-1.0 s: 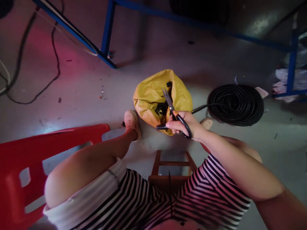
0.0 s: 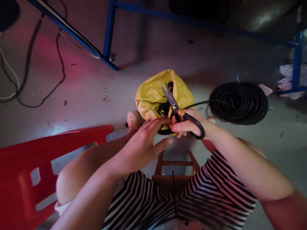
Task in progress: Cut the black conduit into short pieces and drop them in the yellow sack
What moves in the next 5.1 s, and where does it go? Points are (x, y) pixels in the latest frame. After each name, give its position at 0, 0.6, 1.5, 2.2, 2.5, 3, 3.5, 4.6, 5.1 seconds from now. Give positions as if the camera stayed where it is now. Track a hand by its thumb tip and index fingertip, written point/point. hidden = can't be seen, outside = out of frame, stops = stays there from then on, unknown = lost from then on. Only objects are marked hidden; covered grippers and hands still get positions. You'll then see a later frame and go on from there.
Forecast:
black-handled scissors: (180, 113) (201, 97) (186, 116) (182, 128) (178, 126) (178, 128) (178, 129) (178, 131) (174, 131)
long black corrugated conduit: (166, 132) (150, 109) (144, 111) (156, 115) (157, 116) (158, 115) (163, 115) (166, 121) (162, 122)
right hand: (169, 128)/(174, 127) (192, 98)/(187, 111) (187, 122)/(180, 132) (168, 135)/(174, 133) (166, 134)/(172, 132) (165, 136)/(172, 134) (164, 136)/(173, 134) (164, 137)/(170, 135) (161, 137)/(164, 134)

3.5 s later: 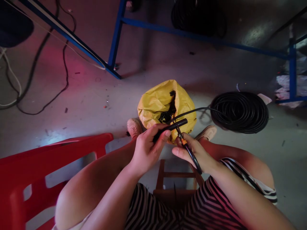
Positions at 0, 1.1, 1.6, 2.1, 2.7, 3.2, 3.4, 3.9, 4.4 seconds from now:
black-handled scissors: (184, 142) (183, 143) (180, 144) (177, 142) (177, 141) (184, 134) (197, 123) (194, 127) (183, 141)
long black corrugated conduit: (169, 128) (171, 134) (167, 134) (161, 132) (159, 130) (167, 142) (171, 135) (165, 124) (166, 128)
left hand: (170, 131)/(170, 128) (173, 136)/(175, 133) (168, 137)/(171, 136) (164, 133)/(167, 133) (163, 132)/(165, 132) (169, 145)/(170, 138) (172, 142)/(174, 135) (161, 131)/(162, 129) (164, 133)/(165, 129)
right hand: (170, 150)/(178, 147) (170, 151)/(175, 147) (167, 150)/(169, 146) (166, 148)/(179, 153) (165, 149)/(178, 152) (168, 144)/(176, 141) (179, 131)/(184, 133) (185, 126)/(185, 133) (172, 147)/(178, 145)

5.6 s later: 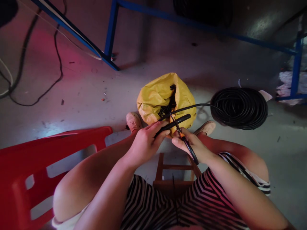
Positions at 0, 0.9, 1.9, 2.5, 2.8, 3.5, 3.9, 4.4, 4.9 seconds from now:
long black corrugated conduit: (169, 126) (168, 127) (165, 129) (168, 131) (166, 128) (164, 127) (164, 127) (161, 129) (163, 132)
left hand: (168, 131)/(170, 123) (166, 133)/(170, 125) (164, 134)/(169, 128) (165, 136)/(170, 132) (164, 134)/(168, 128) (163, 132)/(166, 129) (163, 132)/(166, 129) (163, 132)/(165, 130) (166, 135)/(168, 133)

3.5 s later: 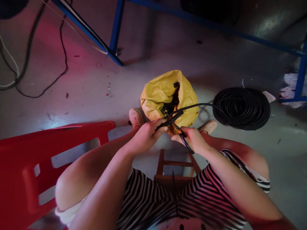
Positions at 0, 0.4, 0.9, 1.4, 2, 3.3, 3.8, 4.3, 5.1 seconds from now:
black-handled scissors: (181, 133) (181, 133) (180, 132) (180, 131) (202, 114) (184, 131) stops
long black corrugated conduit: (168, 123) (167, 123) (165, 124) (166, 127) (177, 129) (170, 120) stops
left hand: (167, 128)/(170, 125) (167, 128)/(169, 125) (166, 128)/(168, 126) (169, 131)/(171, 129) (176, 134)/(174, 136) (170, 126)/(170, 121) (172, 123)/(172, 123) stops
right hand: (169, 137)/(178, 139) (169, 136)/(180, 138) (169, 137)/(181, 139) (170, 136)/(181, 138) (186, 118)/(189, 122) (173, 134)/(178, 135) (173, 134)/(175, 133) (172, 136)/(176, 133) (171, 137)/(174, 134)

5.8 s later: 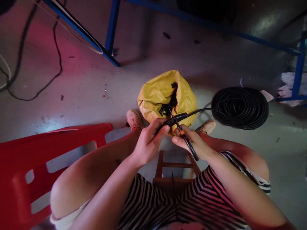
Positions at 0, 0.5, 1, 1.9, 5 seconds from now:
black-handled scissors: (182, 134) (181, 134) (180, 135) (171, 132) (183, 124)
long black corrugated conduit: (169, 122) (169, 123) (169, 127) (160, 127) hidden
left hand: (169, 126)/(169, 126) (170, 127)/(171, 125) (170, 131)/(173, 128) (161, 125)/(160, 127) unknown
right hand: (170, 139)/(173, 135) (169, 140)/(172, 134) (168, 141)/(170, 135) (158, 130)/(167, 137) (173, 125)/(176, 128)

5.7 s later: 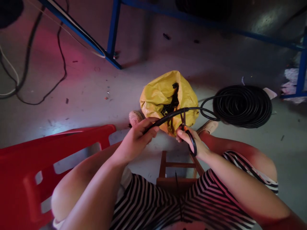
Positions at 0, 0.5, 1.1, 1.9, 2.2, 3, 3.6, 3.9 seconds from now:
black-handled scissors: (186, 130) (186, 126) (181, 134) (179, 135) (180, 134) (179, 134) (180, 137) (180, 137)
long black corrugated conduit: (163, 120) (169, 124) (165, 123) (165, 123) (167, 123) (168, 125) (172, 129) (169, 127)
left hand: (159, 127)/(162, 123) (168, 133)/(168, 134) (164, 128)/(164, 125) (166, 127)/(166, 125) (167, 127)/(168, 124) (169, 128)/(170, 124) (170, 132)/(172, 129) (168, 130)/(171, 128)
right hand: (177, 129)/(178, 134) (174, 128)/(179, 129) (169, 138)/(176, 136) (169, 140)/(170, 136) (169, 140)/(171, 136) (168, 141)/(170, 137) (168, 145)/(172, 135) (169, 142)/(171, 135)

